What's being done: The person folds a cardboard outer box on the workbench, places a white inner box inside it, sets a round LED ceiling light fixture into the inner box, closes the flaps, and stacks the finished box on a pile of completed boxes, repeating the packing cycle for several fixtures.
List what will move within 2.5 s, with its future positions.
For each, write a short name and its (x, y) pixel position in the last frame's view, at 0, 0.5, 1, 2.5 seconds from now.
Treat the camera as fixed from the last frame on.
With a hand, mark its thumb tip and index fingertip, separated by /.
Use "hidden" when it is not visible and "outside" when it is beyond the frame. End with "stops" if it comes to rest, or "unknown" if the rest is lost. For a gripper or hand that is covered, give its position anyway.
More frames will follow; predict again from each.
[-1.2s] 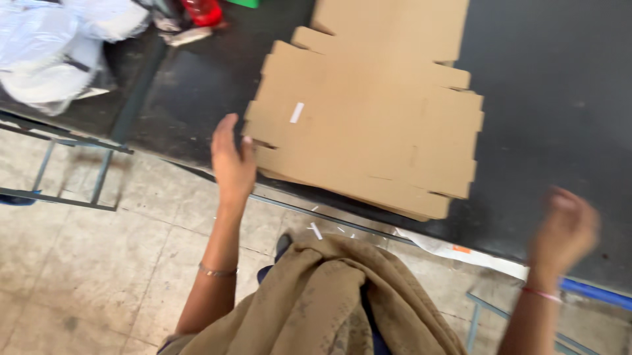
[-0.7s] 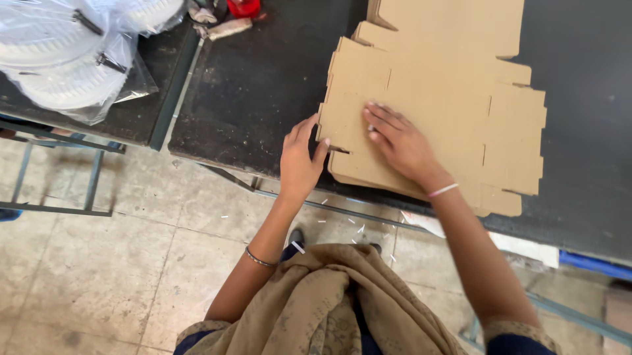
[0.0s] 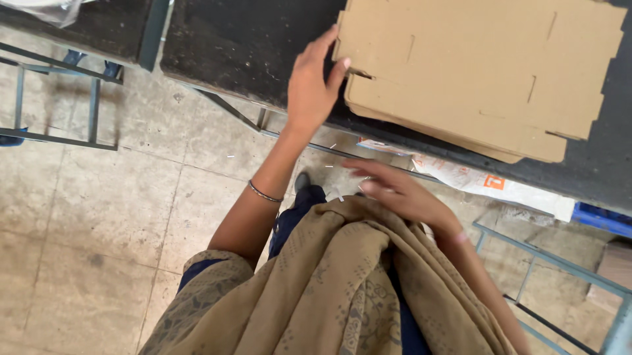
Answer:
flat brown cardboard box blank: (484, 30) (484, 30) (488, 10) (485, 18)
left hand: (346, 61)/(335, 26) (332, 57)/(324, 26) (365, 78)/(346, 43) (343, 87)/(341, 76)
right hand: (361, 187)/(349, 173) (433, 191)/(436, 184) (468, 130)/(484, 106) (590, 132)/(611, 109)

